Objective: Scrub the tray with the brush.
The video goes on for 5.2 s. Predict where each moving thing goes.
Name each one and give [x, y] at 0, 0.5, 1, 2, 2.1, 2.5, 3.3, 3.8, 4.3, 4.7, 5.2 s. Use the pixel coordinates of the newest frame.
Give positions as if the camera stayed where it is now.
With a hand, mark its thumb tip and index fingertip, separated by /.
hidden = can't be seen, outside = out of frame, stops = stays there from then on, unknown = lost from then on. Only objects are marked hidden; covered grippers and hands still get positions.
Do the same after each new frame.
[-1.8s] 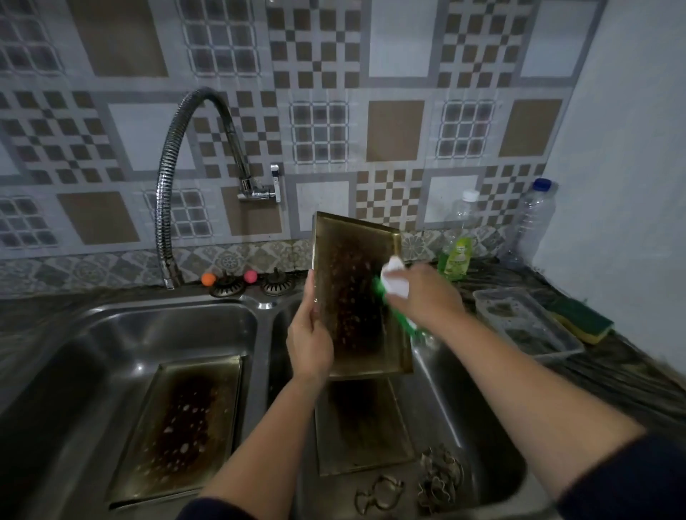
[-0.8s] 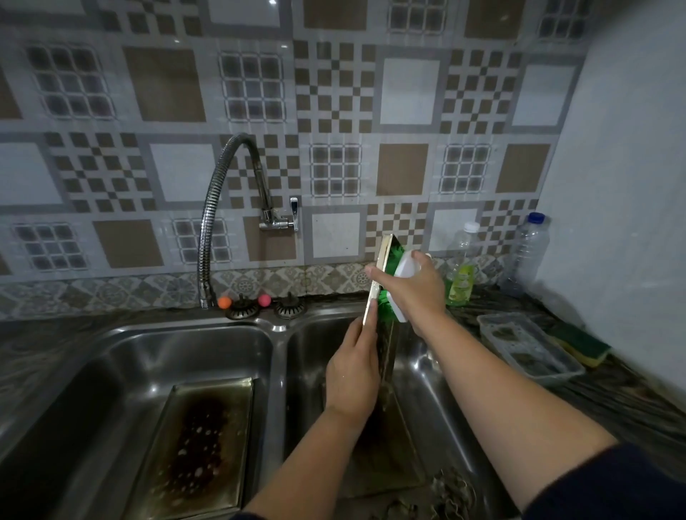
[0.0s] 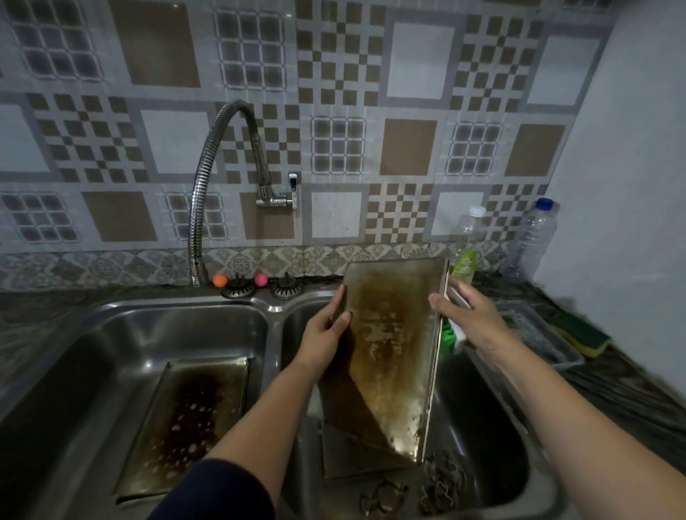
white scrub brush with green bristles: [453, 327] [356, 343] [349, 340] [353, 293] [345, 308] [356, 306] [262, 383] [259, 374] [257, 372] [257, 375] [383, 348]
stained metal baking tray: [386, 354] [353, 320] [344, 300] [323, 317] [317, 309] [333, 282] [202, 378] [188, 426] [204, 424] [200, 423] [192, 424]
left hand: [349, 313]/[344, 285] [320, 298]/[308, 270] [304, 279]/[296, 251] [302, 285]/[286, 253] [308, 279]/[298, 249] [331, 266]/[340, 237] [190, 369]/[172, 350] [176, 419]/[147, 400] [191, 422]/[161, 396] [193, 401]/[185, 383] [313, 365]/[315, 352]
right hand: [430, 300]/[436, 274] [347, 362]/[346, 326] [342, 363]/[337, 325] [342, 283]/[345, 254] [318, 308]/[337, 269] [315, 297]/[341, 265] [219, 347]/[248, 324] [244, 374]/[246, 340] [244, 371]/[245, 339] [244, 374]/[246, 342] [369, 346]/[370, 319]

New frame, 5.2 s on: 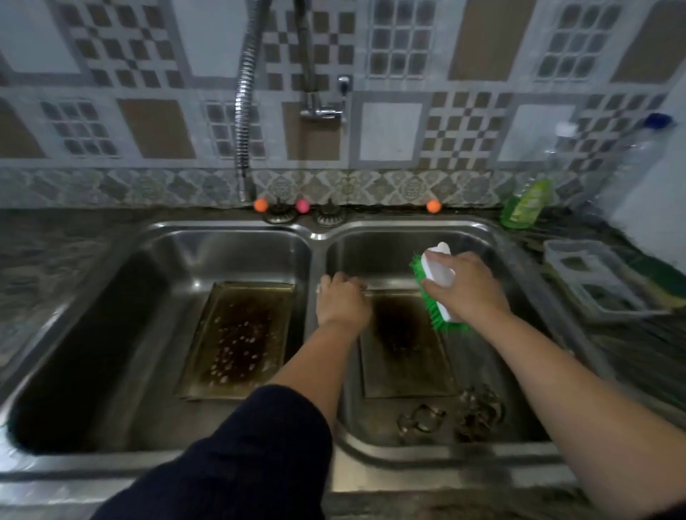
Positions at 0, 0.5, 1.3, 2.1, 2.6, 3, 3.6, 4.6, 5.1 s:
white scrub brush with green bristles: [437, 282] [593, 257] [549, 239] [383, 256] [425, 260] [479, 220] [455, 197] [511, 284] [411, 248]
stained metal baking tray: [403, 342] [403, 342] [414, 334] [397, 232] [398, 226] [434, 233] [442, 220] [421, 292] [407, 256]
left hand: [360, 294]/[361, 282] [380, 353]/[364, 341] [388, 317]/[376, 302] [353, 243]/[347, 211] [358, 233]/[352, 199] [386, 243]/[388, 202] [414, 237]/[415, 191] [389, 242]/[385, 211] [381, 223]/[373, 190]
right hand: [423, 279]/[425, 250] [576, 250]/[576, 229] [535, 239]/[534, 214] [373, 280]/[364, 240] [412, 277]/[418, 238] [465, 221]/[474, 190] [437, 178]/[460, 149] [476, 243]/[494, 218] [398, 263]/[401, 235]

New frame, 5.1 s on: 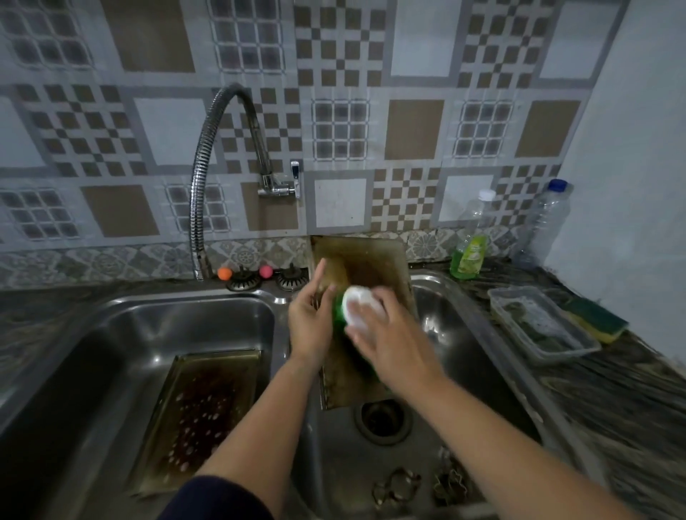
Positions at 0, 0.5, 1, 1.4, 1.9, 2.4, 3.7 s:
white scrub brush with green bristles: [359, 311] [369, 313] [422, 316] [416, 332] [417, 296] [350, 304] [287, 373]
stained metal baking tray: [361, 316] [353, 309] [390, 303] [388, 300] [383, 282] [292, 302] [202, 415]
left hand: [333, 289]/[323, 259] [330, 283]/[314, 252] [365, 277]/[349, 245] [364, 275]/[347, 247] [393, 266]/[397, 237] [256, 295]/[238, 289] [204, 406]/[176, 384]
right hand: [349, 327]/[350, 300] [362, 313]/[364, 286] [413, 316]/[417, 290] [397, 341]/[406, 307] [396, 299]/[404, 273] [326, 284]/[333, 269] [271, 369]/[283, 335]

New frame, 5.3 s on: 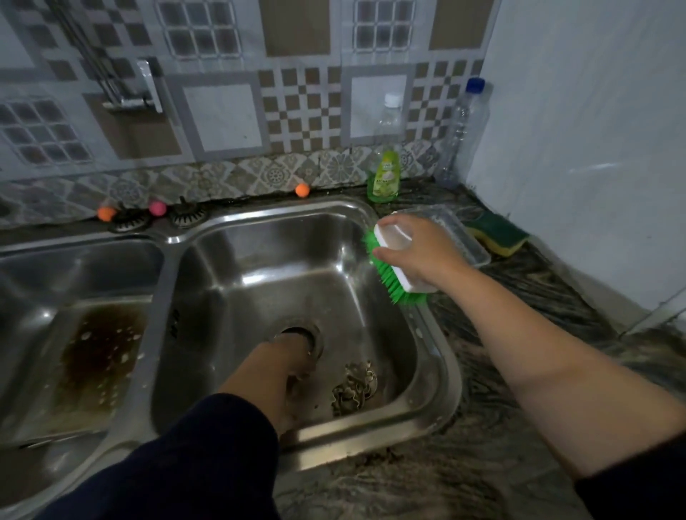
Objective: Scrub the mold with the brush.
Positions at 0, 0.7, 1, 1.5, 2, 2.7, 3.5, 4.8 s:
white scrub brush with green bristles: [394, 264] [428, 222] [332, 264] [323, 234] [301, 259] [184, 276] [65, 285] [137, 311]
fish-shaped metal cookie mold: hidden [337, 264] [318, 257] [302, 248] [268, 260] [156, 280] [55, 287] hidden
left hand: [305, 368]/[305, 364] [319, 245]/[344, 254] [305, 238]/[335, 247] [287, 234]/[303, 232] [260, 238]/[250, 241] [134, 273]/[153, 263] [43, 274]/[71, 279] [117, 355]/[130, 329]
right hand: [373, 248]/[377, 221] [406, 211]/[407, 196] [315, 262]/[311, 241] [311, 235]/[309, 211] [282, 253]/[280, 229] [171, 291]/[157, 259] [48, 295]/[39, 268] [124, 313]/[128, 288]

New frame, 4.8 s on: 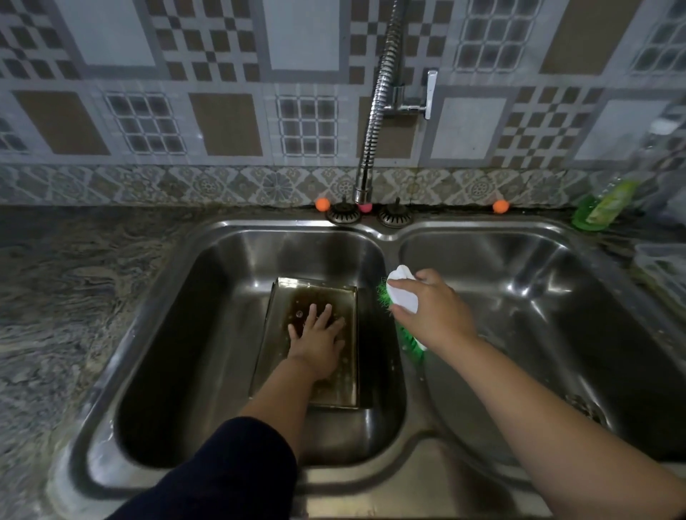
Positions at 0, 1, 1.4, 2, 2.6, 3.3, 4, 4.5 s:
white scrub brush with green bristles: [402, 303] outside outside [680, 277] outside [566, 301] [546, 290] [539, 289]
small metal cookie mold: [589, 428] [589, 428] [578, 413] hidden hidden [533, 308] [520, 294] [521, 292]
rounded metal cookie mold: [573, 414] [573, 414] [572, 402] [553, 359] [548, 368] stops
left hand: [341, 338]/[344, 315] [605, 430]/[562, 371] [569, 413]/[563, 386] [573, 390]/[533, 335] [520, 365]/[515, 368] [515, 286]/[535, 300] [521, 312]/[502, 281] [519, 308]/[504, 290]
right hand: [394, 303]/[390, 279] outside [685, 277]/[674, 266] [670, 281]/[669, 260] [685, 249]/[682, 227] [554, 299]/[551, 277] [546, 310]/[530, 284] [541, 309]/[524, 286]

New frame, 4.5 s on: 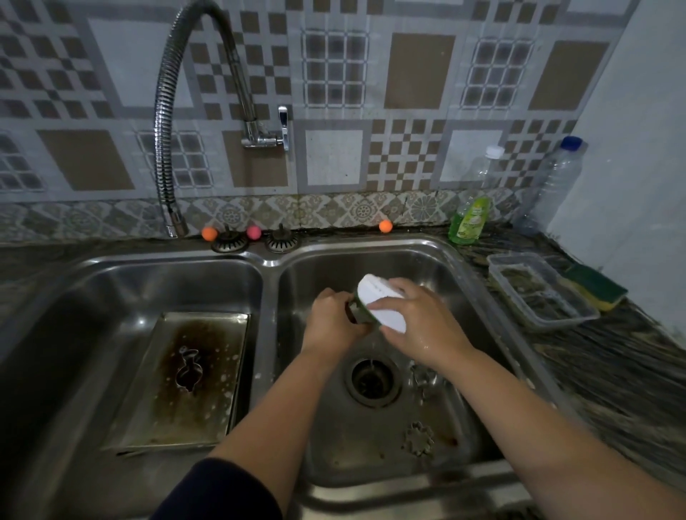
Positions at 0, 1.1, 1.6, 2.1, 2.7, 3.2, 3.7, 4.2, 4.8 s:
white scrub brush with green bristles: [382, 306] [395, 292] [386, 294] [379, 301] [355, 314] [322, 288] [283, 297] [248, 309] [253, 328]
small metal cookie mold: [356, 311] [351, 288] [344, 292] [334, 288] [300, 295] [292, 316] [255, 318] [226, 322] [165, 366]
left hand: [372, 324]/[360, 309] [371, 303]/[355, 272] [361, 303]/[348, 276] [357, 305]/[332, 274] [271, 273]/[319, 267] [277, 285]/[299, 294] [283, 325]/[238, 262] [249, 328]/[211, 266] [182, 378]/[176, 349]
right hand: [384, 324]/[371, 304] [389, 293]/[386, 268] [379, 314]/[366, 286] [374, 308]/[367, 279] [348, 319]/[337, 295] [327, 310]/[306, 289] [283, 321]/[264, 297] [246, 328]/[235, 301] [247, 341]/[246, 315]

